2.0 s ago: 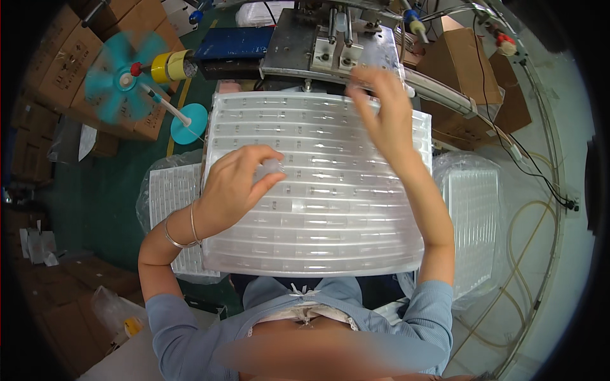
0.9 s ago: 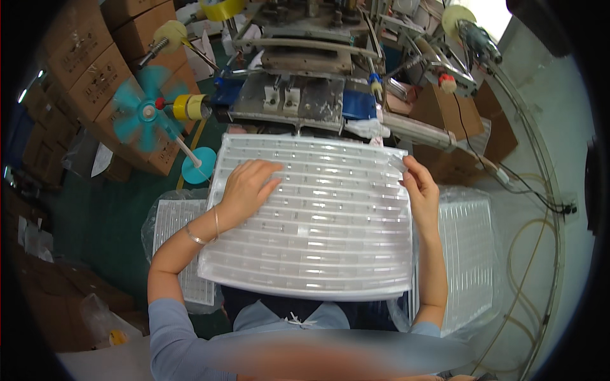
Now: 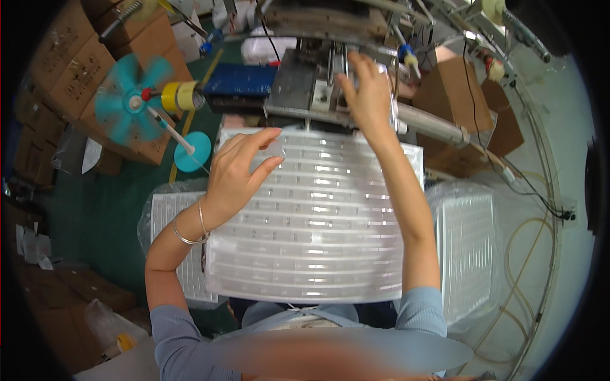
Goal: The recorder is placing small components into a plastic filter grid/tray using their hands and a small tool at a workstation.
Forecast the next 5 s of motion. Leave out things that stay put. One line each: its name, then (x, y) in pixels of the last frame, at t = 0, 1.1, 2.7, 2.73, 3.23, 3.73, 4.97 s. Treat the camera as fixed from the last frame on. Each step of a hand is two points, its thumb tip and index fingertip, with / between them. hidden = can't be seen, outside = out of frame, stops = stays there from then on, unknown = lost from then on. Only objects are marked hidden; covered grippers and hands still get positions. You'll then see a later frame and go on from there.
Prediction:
small clear plastic cap: (339, 65) hidden (321, 221) (329, 224) hidden hidden hidden
small clear plastic cap: hidden (435, 188) (343, 82) (343, 82) (324, 71) (306, 61) (371, 241)
small clear plastic cap: hidden hidden (361, 247) (363, 251) (467, 189) (412, 149) (358, 94)
left hand: (278, 162)/(275, 140) (308, 217)/(311, 204) (322, 229)/(323, 212) (326, 232)/(327, 216) (325, 235)/(326, 226) (321, 86)/(314, 64) (353, 248)/(356, 231)
right hand: (343, 77)/(349, 63) (436, 181)/(434, 174) (354, 242)/(355, 234) (357, 237)/(360, 229) (454, 173)/(450, 168) (402, 149)/(402, 135) (371, 234)/(372, 227)

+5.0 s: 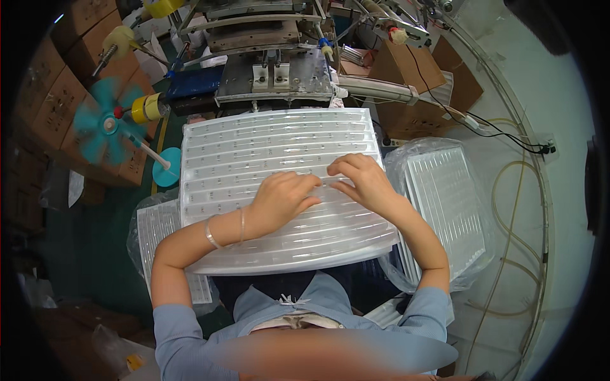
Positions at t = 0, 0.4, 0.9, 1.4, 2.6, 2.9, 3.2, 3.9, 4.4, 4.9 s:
small clear plastic cap: (272, 57) (272, 57) (272, 57) (242, 45) hidden hidden hidden hidden hidden hidden
small clear plastic cap: hidden (363, 143) (378, 104) (279, 50) hidden hidden (241, 50) hidden hidden hidden
small clear plastic cap: hidden hidden hidden hidden (346, 190) (377, 124) (353, 91) (269, 47) (272, 52) (272, 52)
small clear plastic cap: hidden hidden hidden hidden hidden hidden hidden hidden (358, 187) (394, 135)
left hand: (315, 202)/(313, 184) (327, 201)/(323, 191) (277, 93)/(270, 73) (270, 76)/(271, 62) (193, 224)/(194, 213) (197, 165)/(199, 150) (252, 77)/(243, 63) (236, 128)/(235, 107) (335, 196)/(340, 191) (276, 166)/(282, 154)
right hand: (334, 191)/(332, 182) (359, 149)/(365, 140) (387, 113)/(384, 103) (281, 57)/(283, 47) (356, 197)/(348, 192) (378, 128)/(383, 118) (356, 103)/(354, 90) (272, 56)/(275, 51) (362, 190)/(353, 182) (394, 142)/(399, 128)

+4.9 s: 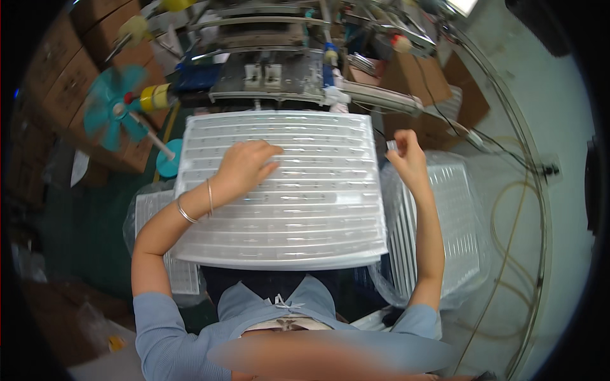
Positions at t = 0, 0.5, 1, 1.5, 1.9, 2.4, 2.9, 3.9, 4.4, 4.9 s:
small clear plastic cap: (277, 56) (277, 56) (257, 80) (337, 177) hidden hidden hidden hidden hidden hidden
small clear plastic cap: (392, 146) (342, 96) (281, 59) (280, 53) (275, 53) (268, 53) (261, 53) (365, 186) hidden hidden
small clear plastic cap: hidden hidden hidden hidden (366, 197) (396, 133) (317, 81) (280, 55) stops
small clear plastic cap: hidden hidden hidden hidden hidden hidden hidden hidden (403, 156) (364, 146)
left hand: (270, 167)/(277, 155) (254, 96)/(252, 83) (260, 91)/(258, 77) (328, 188)/(333, 172) (350, 205)/(351, 197) (310, 172)/(315, 158) (277, 66)/(268, 55) (361, 198)/(361, 184) (319, 187)/(330, 166) (198, 205)/(198, 198)
right hand: (391, 153)/(397, 139) (344, 106)/(344, 94) (279, 65)/(282, 57) (352, 123)/(352, 117) (372, 205)/(369, 199) (400, 142)/(400, 133) (321, 92)/(323, 82) (402, 138)/(403, 131) (407, 163)/(407, 156) (367, 153)/(367, 146)

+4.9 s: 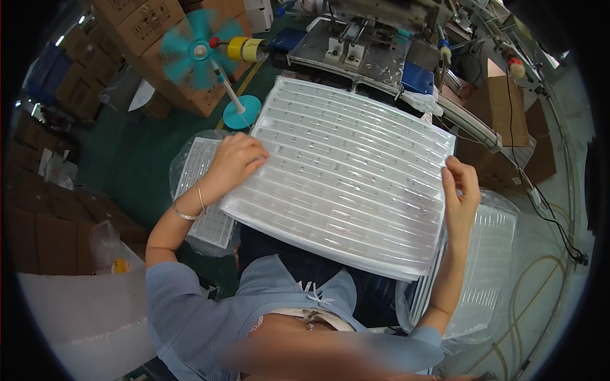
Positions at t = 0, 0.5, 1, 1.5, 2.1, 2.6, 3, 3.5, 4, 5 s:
small clear plastic cap: (445, 164) (390, 58) (416, 55) (450, 369) hidden hidden hidden hidden hidden hidden
small clear plastic cap: hidden hidden hidden hidden hidden (373, 193) (403, 54) (382, 38) (371, 35) (347, 29)
left hand: (261, 164)/(264, 157) (255, 184)/(260, 172) (244, 194)/(247, 182) (222, 169)/(226, 161) (275, 192)/(290, 178) (360, 203)/(384, 175) (303, 169)/(313, 148) (252, 153)/(257, 138) (338, 345)/(358, 336) (321, 85)/(327, 75)
right hand: (445, 171)/(447, 165) (381, 58)/(399, 60) (415, 60)/(420, 65) (450, 366)/(446, 370) (388, 366)/(390, 370) (369, 211)/(378, 190) (402, 65)/(408, 52) (390, 51)/(397, 39) (288, 182)/(285, 168) (424, 112)/(426, 104)

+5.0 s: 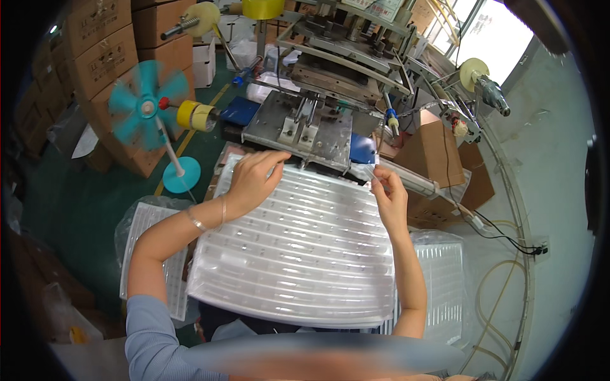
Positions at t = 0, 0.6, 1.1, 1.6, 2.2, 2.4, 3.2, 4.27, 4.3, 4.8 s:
small clear plastic cap: (307, 109) (278, 154) (231, 229) (228, 253) hidden hidden hidden hidden hidden hidden
small clear plastic cap: (370, 172) (335, 121) (336, 116) (336, 116) hidden hidden (295, 159) hidden hidden hidden
small clear plastic cap: hidden hidden hidden (259, 259) (341, 199) (348, 183) (340, 117) hidden hidden (306, 113)
small clear plastic cap: hidden hidden hidden hidden hidden hidden hidden (323, 213) (331, 209) (364, 174)
left hand: (280, 166)/(285, 156) (278, 166)/(282, 147) (234, 244)/(233, 226) (225, 264)/(229, 250) (216, 228)/(218, 212) (251, 203)/(257, 188) (298, 168)/(302, 150) (242, 255)/(244, 242) (242, 250)/(245, 236) (300, 165)/(299, 149)
right hand: (373, 182)/(375, 175) (335, 125)/(337, 121) (337, 125)/(344, 116) (266, 266)/(262, 253) (336, 201)/(340, 195) (351, 196)/(353, 183) (335, 123)/(336, 119) (312, 228)/(317, 218) (321, 219)/(327, 209) (367, 184)/(369, 172)

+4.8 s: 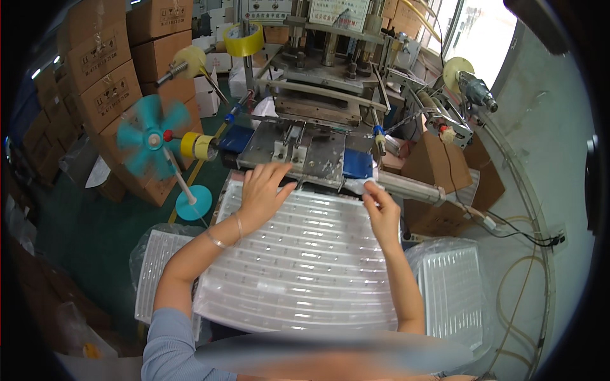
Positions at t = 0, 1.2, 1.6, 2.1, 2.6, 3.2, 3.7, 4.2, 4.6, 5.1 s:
small clear plastic cap: (295, 134) (280, 270) (269, 281) hidden hidden hidden hidden hidden hidden hidden
small clear plastic cap: (358, 188) (326, 134) (322, 132) (317, 130) (313, 127) (267, 233) hidden hidden hidden hidden
small clear plastic cap: hidden hidden (300, 285) (360, 209) (343, 154) (326, 137) (326, 137) (326, 137) (326, 137) (300, 176)
small clear plastic cap: hidden hidden hidden hidden hidden hidden (317, 289) (333, 250) (373, 194) (329, 136)
left hand: (294, 186)/(292, 170) (274, 281)/(282, 264) (259, 290)/(264, 280) (259, 230)/(261, 212) (317, 146)/(317, 132) (272, 247)/(274, 227) (282, 290)/(283, 288) (271, 249)/(274, 236) (309, 164)/(306, 149) (295, 196)/(297, 181)
right hand: (363, 197)/(365, 185) (338, 228)/(347, 203) (302, 292)/(304, 283) (356, 214)/(361, 207) (344, 165)/(347, 153) (335, 162)/(344, 147) (319, 292)/(317, 281) (331, 258)/(339, 245) (378, 205)/(379, 194) (327, 140)/(330, 137)

